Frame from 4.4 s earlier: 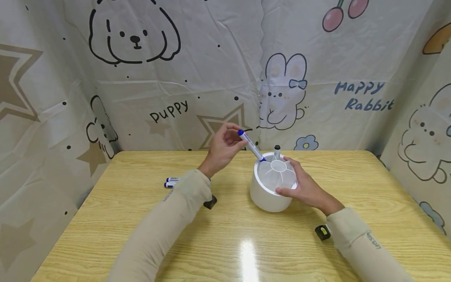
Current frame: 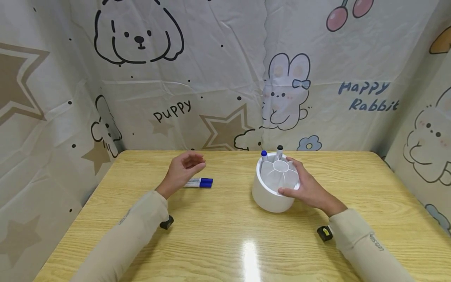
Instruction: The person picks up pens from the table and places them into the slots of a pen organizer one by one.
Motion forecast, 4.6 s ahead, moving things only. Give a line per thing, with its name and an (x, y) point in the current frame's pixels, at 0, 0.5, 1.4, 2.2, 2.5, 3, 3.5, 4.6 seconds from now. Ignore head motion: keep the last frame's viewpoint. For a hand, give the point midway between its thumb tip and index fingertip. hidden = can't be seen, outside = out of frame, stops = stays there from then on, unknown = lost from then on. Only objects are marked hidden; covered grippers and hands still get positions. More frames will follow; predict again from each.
white marker with blue cap: (192, 186) (192, 186) (192, 186) (188, 185) (187, 187) (189, 185) (192, 184) (194, 171)
left hand: (205, 161) (198, 168) (186, 180) (177, 183) (176, 186) (177, 183) (179, 175) (184, 159)

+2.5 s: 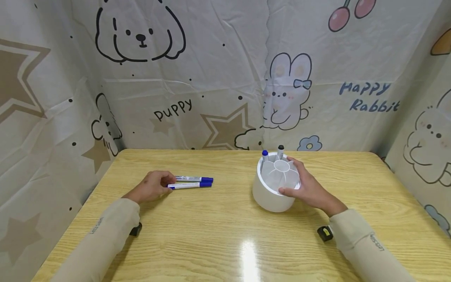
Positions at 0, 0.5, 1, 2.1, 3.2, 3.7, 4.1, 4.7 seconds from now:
white marker with blue cap: (190, 186) (193, 184) (196, 182) (200, 170) (207, 161) (211, 156) (215, 153) (223, 149)
left hand: (176, 185) (177, 182) (180, 174) (185, 159) (189, 150) (193, 146) (196, 142) (204, 139)

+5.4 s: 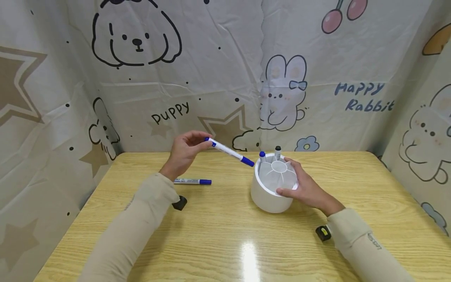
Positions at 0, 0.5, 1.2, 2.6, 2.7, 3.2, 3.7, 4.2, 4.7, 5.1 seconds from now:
white marker with blue cap: (230, 152) (237, 153) (243, 156) (253, 162) (255, 162) (260, 167) stops
left hand: (211, 141) (218, 142) (226, 145) (245, 148) (247, 149) (246, 153) (239, 155) (227, 156) (214, 158) (206, 159)

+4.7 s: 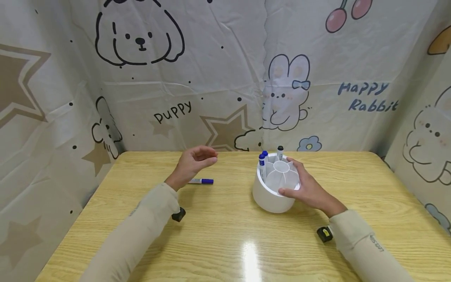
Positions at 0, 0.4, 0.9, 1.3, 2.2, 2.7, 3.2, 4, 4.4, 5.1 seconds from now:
white marker with blue cap: (197, 181) (197, 181) (197, 181) (197, 181) (197, 181) (197, 181) (194, 180) (197, 176) (198, 174) (199, 165)
left hand: (216, 157) (208, 159) (201, 159) (195, 161) (187, 172) (182, 176) (179, 179) (180, 174) (181, 165) (182, 155)

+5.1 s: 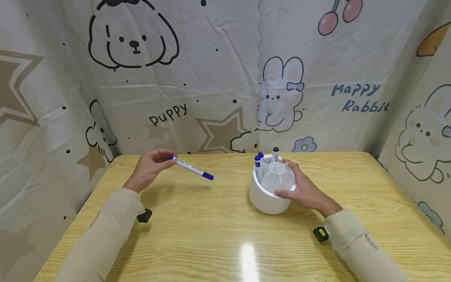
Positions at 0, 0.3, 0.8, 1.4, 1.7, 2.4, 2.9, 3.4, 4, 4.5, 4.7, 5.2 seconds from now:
white marker with blue cap: (192, 168) (195, 166) (201, 164) (208, 163) (212, 163) (223, 164) (232, 165) (240, 166) (246, 170) (254, 174) (257, 176) hidden
left hand: (177, 158) (180, 156) (185, 154) (191, 152) (194, 152) (205, 152) (213, 152) (223, 154) (231, 155) (241, 158) (244, 161) unknown

